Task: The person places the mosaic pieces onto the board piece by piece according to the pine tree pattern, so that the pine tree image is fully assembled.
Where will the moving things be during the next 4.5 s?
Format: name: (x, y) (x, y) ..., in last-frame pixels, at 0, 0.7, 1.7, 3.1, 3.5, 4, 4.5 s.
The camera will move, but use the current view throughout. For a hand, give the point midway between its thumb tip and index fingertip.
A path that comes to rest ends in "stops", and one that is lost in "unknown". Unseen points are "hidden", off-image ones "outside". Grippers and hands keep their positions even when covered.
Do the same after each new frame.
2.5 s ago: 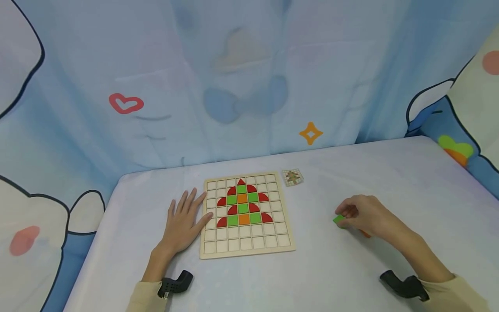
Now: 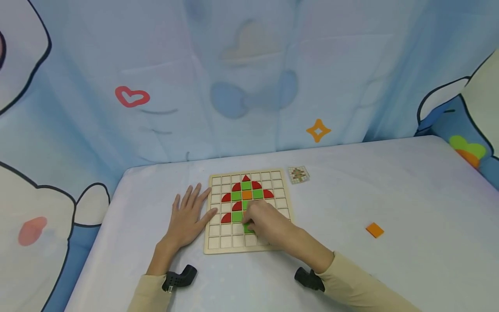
orange square tile: (375, 230) (375, 230) hidden (380, 229) (365, 224) (269, 224) (250, 239)
right hand: (260, 225) (260, 225) (337, 219) (389, 229) (374, 224) (282, 225) (260, 234)

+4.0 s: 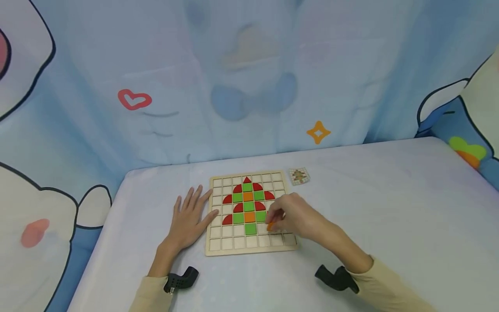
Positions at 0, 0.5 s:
orange square tile: (271, 225) (252, 240)
right hand: (283, 226) (261, 235)

